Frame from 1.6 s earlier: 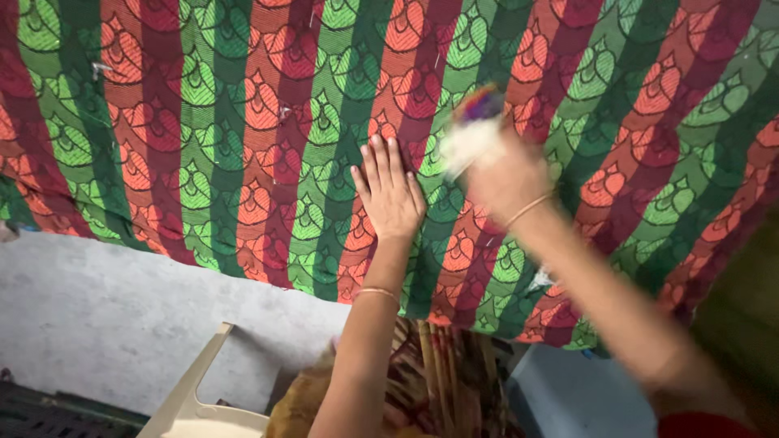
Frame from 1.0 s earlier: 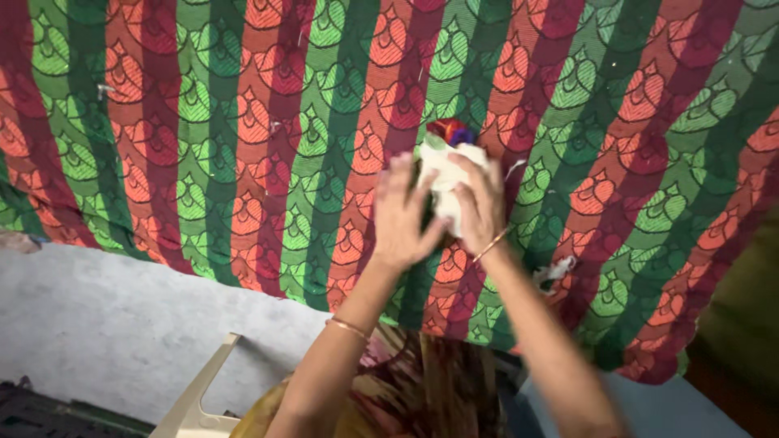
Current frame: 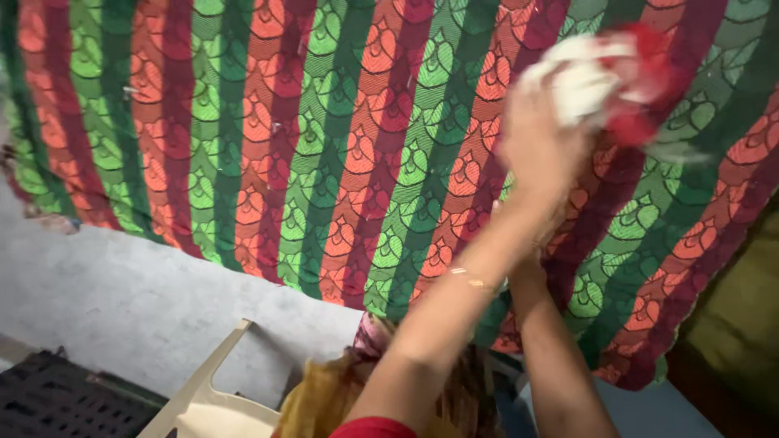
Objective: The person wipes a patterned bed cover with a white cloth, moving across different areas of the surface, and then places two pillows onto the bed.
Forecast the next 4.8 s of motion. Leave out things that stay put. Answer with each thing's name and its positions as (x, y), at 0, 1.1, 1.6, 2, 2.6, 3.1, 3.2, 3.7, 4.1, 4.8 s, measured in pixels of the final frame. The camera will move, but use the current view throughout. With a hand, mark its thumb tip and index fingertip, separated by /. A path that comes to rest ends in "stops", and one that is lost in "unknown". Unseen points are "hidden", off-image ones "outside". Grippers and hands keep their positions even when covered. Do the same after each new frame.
white and red wiping cloth: (596, 83) (566, 58) (508, 11) outside outside outside outside outside outside outside
left hand: (577, 116)/(551, 76) (551, 89)/(533, 37) (489, 55)/(471, 14) outside outside outside outside outside outside outside
right hand: (496, 205)/(530, 173) (495, 202)/(528, 172) (496, 207)/(528, 176) (495, 207)/(527, 179) (496, 207)/(525, 179) (560, 41)/outside outside (549, 21)/outside (548, 17)/outside (547, 15)/outside

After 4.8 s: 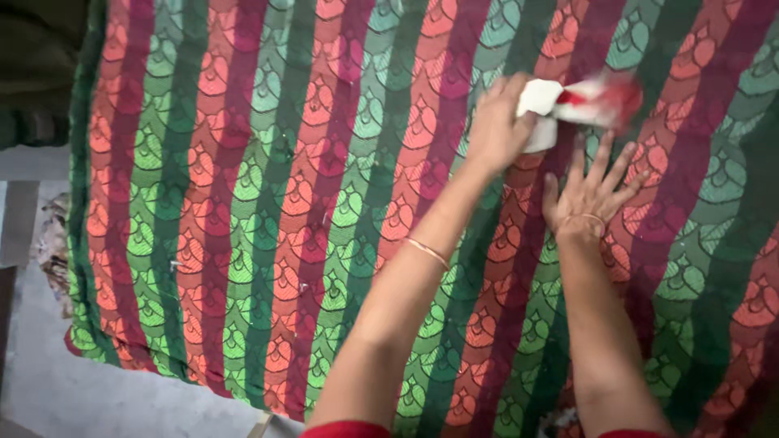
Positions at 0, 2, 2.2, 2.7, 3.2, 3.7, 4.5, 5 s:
white and red wiping cloth: (562, 107) (513, 310) (462, 319) (475, 314) (510, 362) (604, 313) (628, 343) outside
left hand: (529, 118)/(526, 87) (465, 289)/(478, 272) (440, 318)/(421, 291) (442, 318)/(420, 292) (443, 317)/(421, 291) (441, 318)/(419, 293) (562, 415)/(528, 352) (581, 437)/(548, 357)
right hand: (549, 175)/(584, 137) (509, 322)/(514, 293) (464, 332)/(458, 320) (496, 325)/(491, 314) (538, 359)/(525, 343) (593, 333)/(594, 320) (618, 372)/(613, 359) (688, 394)/(679, 374)

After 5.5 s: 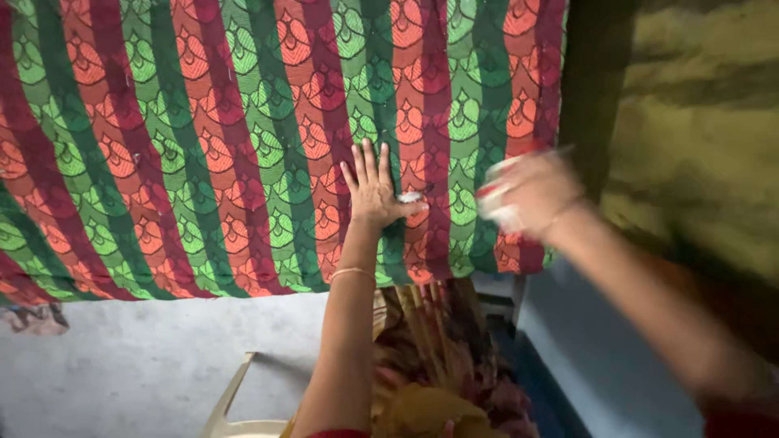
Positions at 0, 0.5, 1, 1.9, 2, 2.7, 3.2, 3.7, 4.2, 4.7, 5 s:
white and red wiping cloth: (511, 190) (538, 192) (582, 155) (486, 70) (490, 68) (482, 66) (488, 232) (518, 212) (524, 186) (534, 166) (492, 106)
left hand: (428, 209)/(379, 144) (429, 208)/(378, 142) (421, 198)/(383, 145) (443, 210)/(394, 174) (441, 210)/(395, 174) (483, 199)/(419, 196) (470, 215)/(435, 210) (475, 212)/(440, 215) (506, 196)/(435, 214) (506, 196)/(436, 217) (489, 173)/(423, 200)
right hand: (477, 238)/(471, 234) (528, 223)/(507, 213) (574, 174)/(559, 166) (483, 92)/(464, 84) (483, 93)/(466, 85) (493, 100)/(456, 80) (511, 223)/(487, 227) (544, 198)/(532, 195) (548, 159)/(541, 154) (559, 153)/(548, 155) (498, 114)/(486, 104)

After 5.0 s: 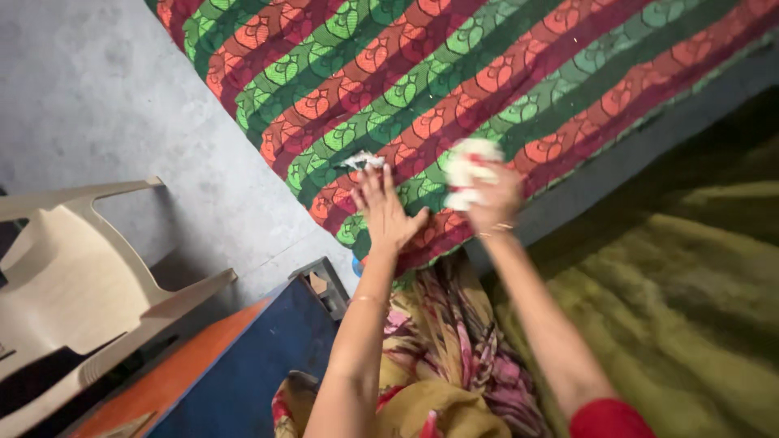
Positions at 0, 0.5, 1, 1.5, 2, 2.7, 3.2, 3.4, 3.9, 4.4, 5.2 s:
white and red wiping cloth: (472, 170) (600, 107) (601, 155) (649, 96) (666, 43) (490, 118) (426, 118) (489, 47) (455, 71) (479, 41) outside
left hand: (426, 206)/(378, 169) (434, 199)/(369, 154) (493, 191)/(439, 131) (485, 195)/(433, 134) (486, 192)/(433, 131) (452, 158)/(386, 107) (444, 156)/(389, 93) (450, 158)/(388, 110) (397, 164)/(333, 108) (397, 163)/(339, 110) (323, 65)/(300, 42)
right hand: (469, 178)/(471, 165) (572, 130)/(575, 109) (579, 162)/(578, 163) (601, 122)/(603, 120) (629, 51)/(629, 39) (484, 146)/(481, 131) (431, 127)/(423, 117) (481, 74)/(482, 58) (455, 95)/(456, 90) (469, 66)/(471, 55) (418, 33)/(413, 19)

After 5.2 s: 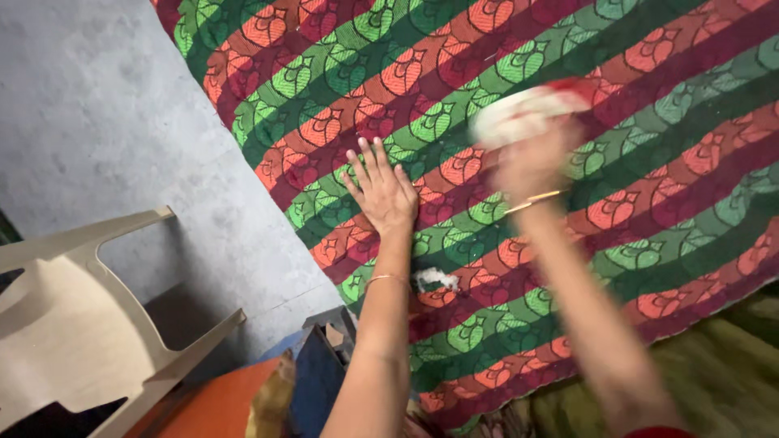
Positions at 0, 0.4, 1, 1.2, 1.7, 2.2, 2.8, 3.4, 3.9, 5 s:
white and red wiping cloth: (528, 114) (667, 61) (681, 41) (451, 83) (519, 136) (596, 159) (715, 199) outside outside outside
left hand: (398, 166)/(374, 139) (401, 168)/(378, 140) (401, 166)/(378, 137) (401, 166)/(378, 137) (400, 164)/(378, 135) (483, 181)/(472, 149) (555, 200)/(553, 168) (566, 205)/(560, 175) (594, 256)/(591, 223) (584, 255)/(590, 224)
right hand: (524, 152)/(519, 135) (578, 87)/(583, 77) (588, 72)/(587, 58) (463, 120)/(458, 106) (538, 156)/(535, 128) (605, 180)/(585, 170) (693, 229)/(692, 215) outside outside outside

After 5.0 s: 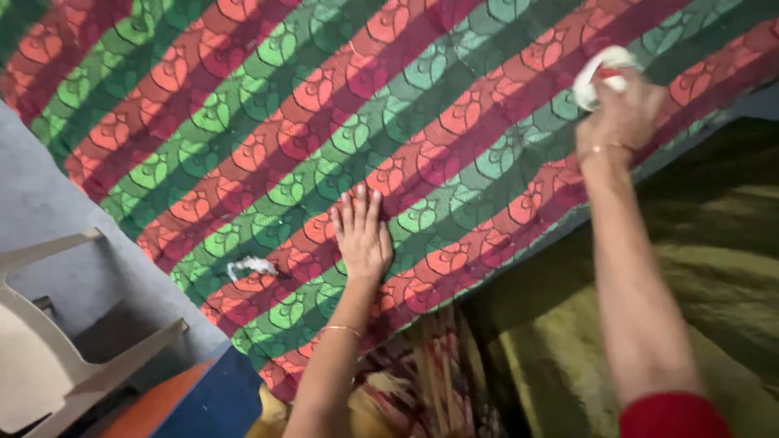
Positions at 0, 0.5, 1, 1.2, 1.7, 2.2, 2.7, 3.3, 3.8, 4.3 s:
white and red wiping cloth: (606, 77) (414, 174) (394, 90) (540, 70) (482, 46) (342, 20) outside outside outside outside
left hand: (381, 222)/(374, 191) (430, 200)/(402, 161) (385, 100)/(376, 77) (526, 77)/(519, 67) (474, 46)/(479, 48) (336, 23)/outside outside outside outside outside
right hand: (583, 89)/(584, 81) (450, 192)/(451, 152) (492, 168)/(504, 135) (491, 168)/(507, 138) (489, 167)/(501, 136) (491, 101)/(500, 55) (491, 109)/(500, 64) (487, 113)/(496, 67) stops

